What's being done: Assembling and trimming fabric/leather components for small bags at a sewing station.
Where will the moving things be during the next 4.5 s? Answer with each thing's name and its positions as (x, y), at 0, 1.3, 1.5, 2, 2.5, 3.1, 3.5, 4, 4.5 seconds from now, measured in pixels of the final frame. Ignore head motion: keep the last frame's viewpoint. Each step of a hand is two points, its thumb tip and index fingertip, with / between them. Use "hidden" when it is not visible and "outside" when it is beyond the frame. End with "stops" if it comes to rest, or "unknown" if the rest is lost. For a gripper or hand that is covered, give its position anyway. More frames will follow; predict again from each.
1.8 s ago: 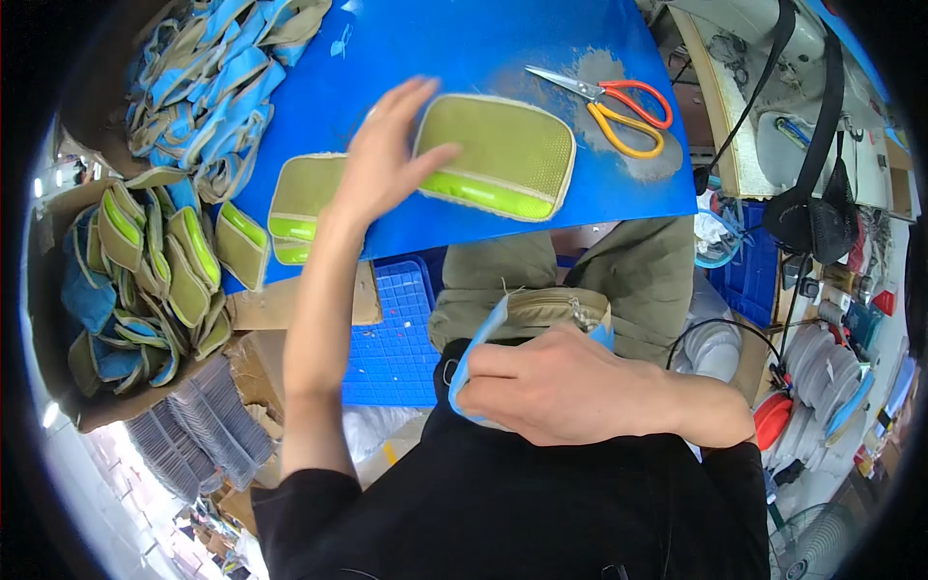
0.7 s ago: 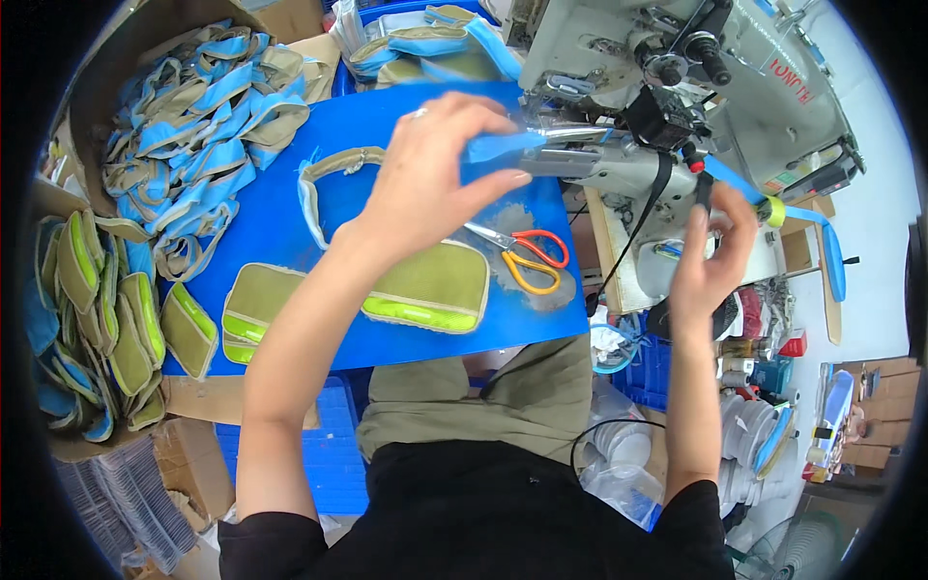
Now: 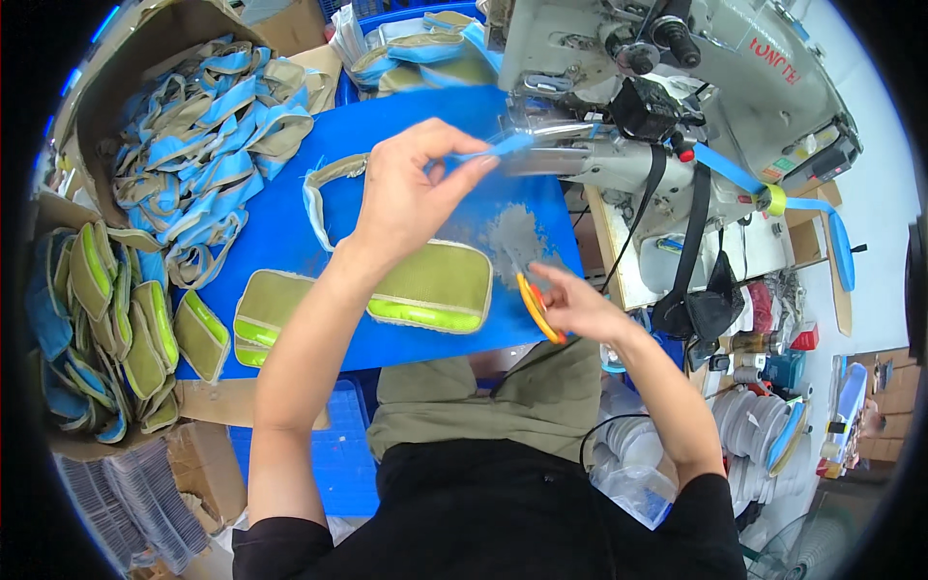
blue and khaki fabric loop: (342, 200) (342, 200) (342, 200) (342, 200) (342, 200) (342, 200) (367, 215) (386, 332) (437, 328)
green mesh pocket panel: (432, 286) (432, 286) (432, 286) (432, 286) (432, 286) (432, 286) (425, 291) (428, 215) (456, 281)
scissors with red and yellow handles: (534, 297) (587, 278) (594, 259) (582, 235) (546, 281) (515, 256) (541, 258) stops
short strip of blue binding tape: (490, 151) (408, 71) (362, 83) (362, 83) hidden hidden hidden hidden hidden
left hand: (487, 164)/(484, 151) (427, 85)/(419, 57) (520, 166)/(510, 141) (515, 144)/(508, 139) (522, 140)/(512, 139) (332, 249)/(343, 226) (345, 231)/(343, 220) (372, 332)/(376, 316) (403, 320)/(394, 292)
right hand: (542, 323)/(533, 269) (605, 297)/(571, 234) (623, 276)/(575, 221) (609, 237)/(564, 202) (537, 309)/(550, 253) (527, 284)/(530, 259) (457, 253)/(463, 231) (484, 252)/(461, 245) (468, 324)/(474, 310)

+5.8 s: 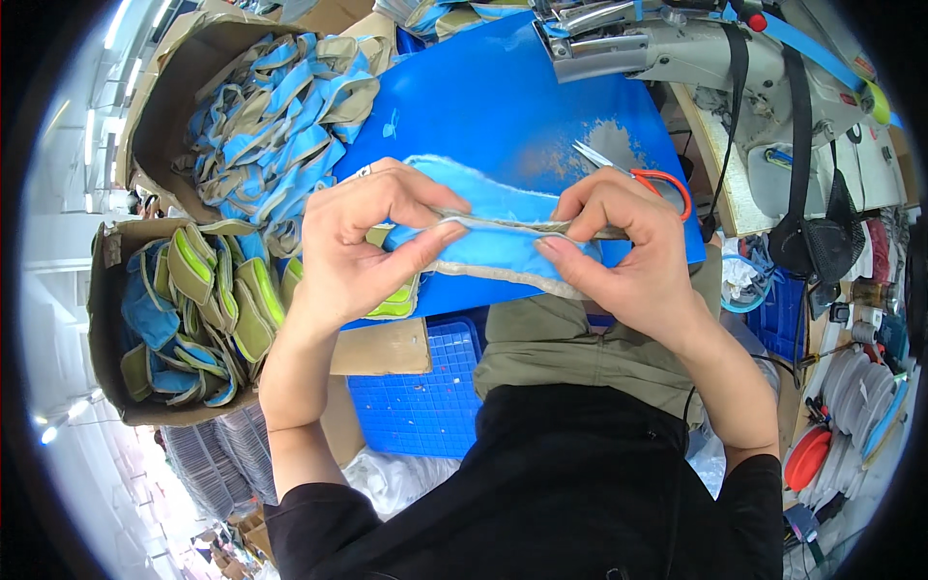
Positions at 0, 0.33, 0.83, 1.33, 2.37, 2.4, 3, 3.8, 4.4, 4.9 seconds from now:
blue and khaki fabric loop: (500, 252) (499, 245) (502, 238) (525, 211) (516, 121) (517, 122) (535, 110) (547, 112) (554, 133) (570, 125)
green mesh pocket panel: (486, 197) (482, 189) (506, 205) (618, 219) (587, 124) (586, 124) (614, 113) (529, 116) (383, 165) (443, 140)
left hand: (455, 229)/(434, 231) (453, 221)/(428, 228) (457, 207)/(435, 213) (503, 118)/(466, 105) (504, 7)/outside (506, 5)/outside (552, 199)/(550, 174) (598, 210)/(598, 189) (566, 268)/(564, 246) (548, 248)/(544, 224)
right hand: (553, 249)/(582, 247) (556, 240)/(589, 236) (559, 229)/(598, 229) (568, 181)/(561, 185) (563, 56)/(545, 69) (563, 56)/(545, 69) (599, 134)/(589, 115) (601, 131)/(586, 138) (673, 114)/(629, 89) (707, 126)/(659, 100)

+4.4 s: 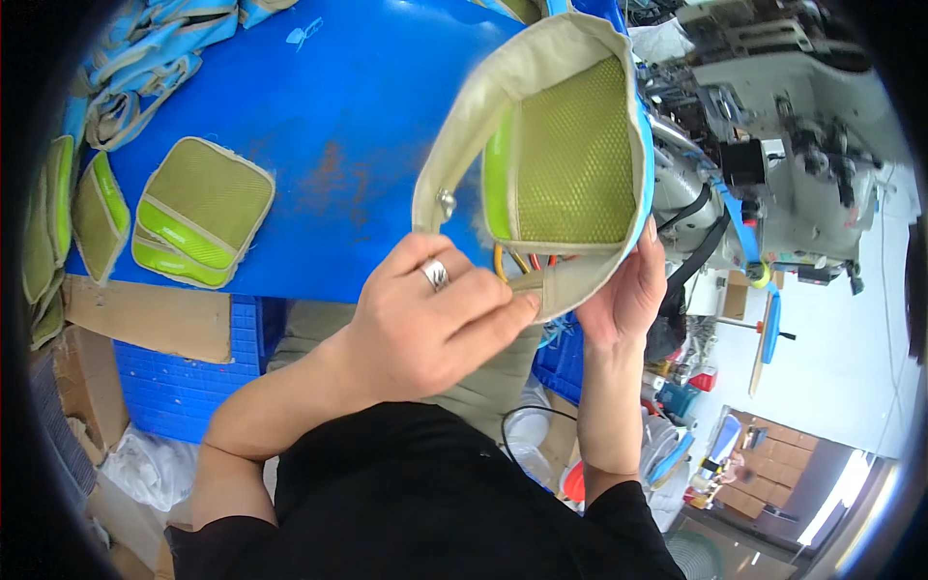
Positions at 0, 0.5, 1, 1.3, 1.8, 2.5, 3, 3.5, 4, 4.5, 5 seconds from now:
blue and khaki fabric loop: (534, 171) (534, 164) (560, 160) (566, 141) (575, 128) (563, 162) (557, 146) (567, 142) (553, 141) (554, 128) (562, 119)
green mesh pocket panel: (560, 159) (567, 165) (579, 173) (567, 155) (551, 148) (570, 168) (561, 153) (542, 153) (537, 150) (546, 134) (527, 124)
left hand: (494, 315)/(524, 302) (482, 288)/(503, 267) (503, 85)/(492, 37) (540, 41)/(550, 21) (591, 27)/(610, 21) (561, 60)/(567, 65) (589, 41)/(595, 36) (612, 51)/(637, 52) (582, 53)/(595, 57) (575, 19)/(566, 39) (559, 7)/(529, 37)
right hand: (656, 232)/(635, 190) (662, 248)/(638, 205) (664, 241)/(628, 191) (658, 246)/(622, 197) (625, 249)/(584, 197) (667, 261)/(628, 206) (641, 247)/(605, 202) (632, 249)/(594, 201) (630, 245)/(599, 203) (631, 239)/(607, 201) (612, 234)/(608, 239)

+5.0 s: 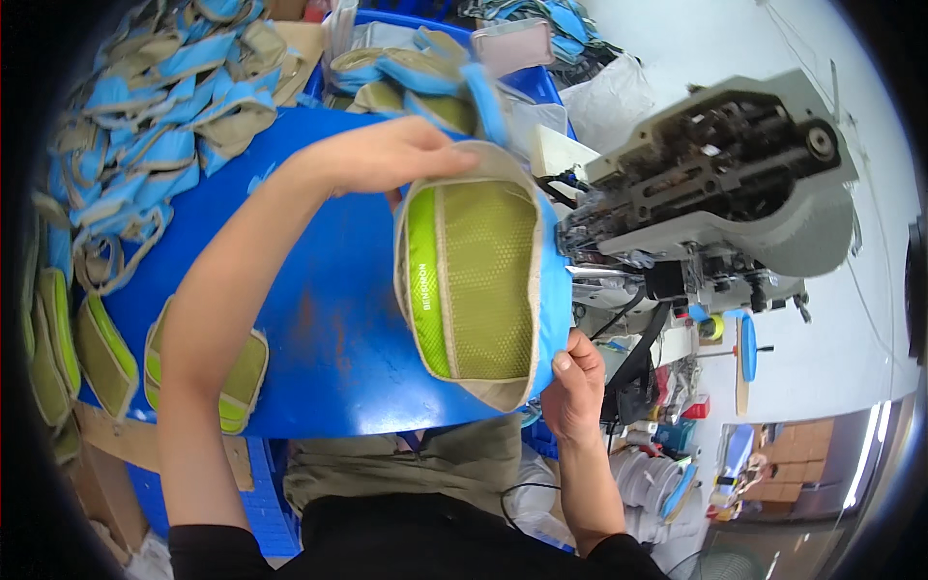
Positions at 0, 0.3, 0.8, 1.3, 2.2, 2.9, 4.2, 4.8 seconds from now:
blue and khaki fabric loop: (500, 268) (513, 280) (508, 278) (503, 272) (485, 288) (469, 355) (441, 345) (441, 337)
green mesh pocket panel: (471, 280) (470, 281) (471, 288) (485, 279) (485, 288) (479, 306) (479, 293) (480, 290)
left hand: (482, 159)/(461, 184) (512, 181)/(540, 169) (529, 179)/(539, 173) (542, 178)/(546, 175) (446, 197)/(443, 192) (408, 374)/(401, 283) (376, 355)/(373, 285) (366, 344)/(365, 264)
right hand: (559, 354)/(557, 357) (543, 358)/(548, 364) (553, 358)/(554, 361) (565, 355)/(555, 349) (576, 349)/(554, 327) (564, 348)/(544, 360) (558, 349)/(535, 335) (567, 357)/(534, 322)

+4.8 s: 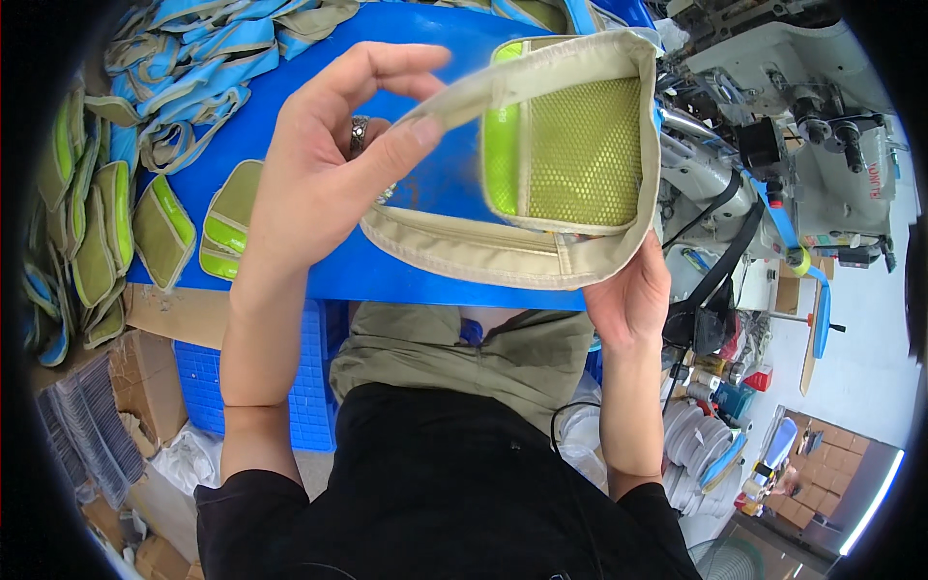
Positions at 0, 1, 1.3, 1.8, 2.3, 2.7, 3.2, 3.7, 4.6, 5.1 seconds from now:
blue and khaki fabric loop: (519, 162) (573, 151) (565, 148) (565, 140) (566, 152) (557, 146) (606, 161) (597, 196) (629, 180) (613, 178)
green mesh pocket panel: (566, 142) (569, 126) (573, 125) (568, 121) (569, 127) (560, 126) (588, 115) (633, 191) (651, 194) (613, 180)
left hand: (433, 130)/(443, 62) (516, 63)/(533, 57) (531, 63)/(537, 37) (510, 42)/(530, 24) (518, 53)/(536, 19) (485, 60)/(501, 38) (604, 198)/(599, 131) (577, 243)/(577, 213) (626, 195)/(652, 169) (634, 197)/(664, 176)
right hand: (654, 228)/(621, 186) (651, 223)/(620, 185) (645, 218)/(624, 181) (647, 218)/(619, 179) (647, 217)/(628, 184) (641, 214)/(624, 191) (625, 234)/(625, 223) (589, 322)/(582, 316) (642, 233)/(651, 219) (626, 209)/(624, 190)

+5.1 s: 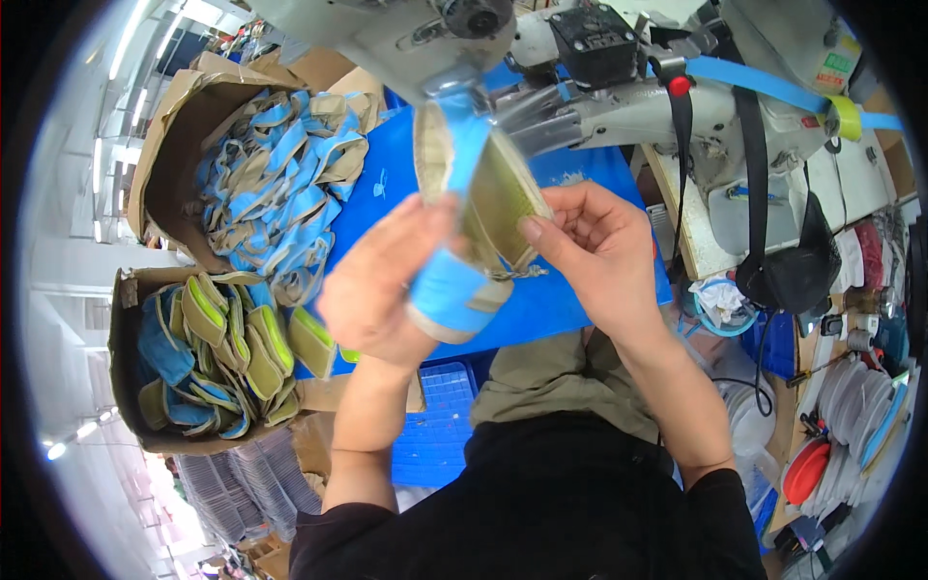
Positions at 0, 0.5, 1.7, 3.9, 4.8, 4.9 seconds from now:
blue and khaki fabric loop: (457, 225) (488, 216) (484, 196) (515, 334) (489, 313) (488, 312)
green mesh pocket panel: (503, 206) (535, 197) (439, 173) (482, 276) (489, 278) (490, 275)
left hand: (461, 235)/(447, 213) (482, 249)/(465, 176) (509, 251)/(515, 233) (472, 342)/(465, 330) (460, 309)/(457, 296) (458, 310)/(453, 296)
right hand: (530, 222)/(530, 203) (508, 168)/(507, 151) (504, 175)/(503, 173) (544, 289)/(545, 289) (532, 310)/(530, 283) (532, 310)/(535, 279)

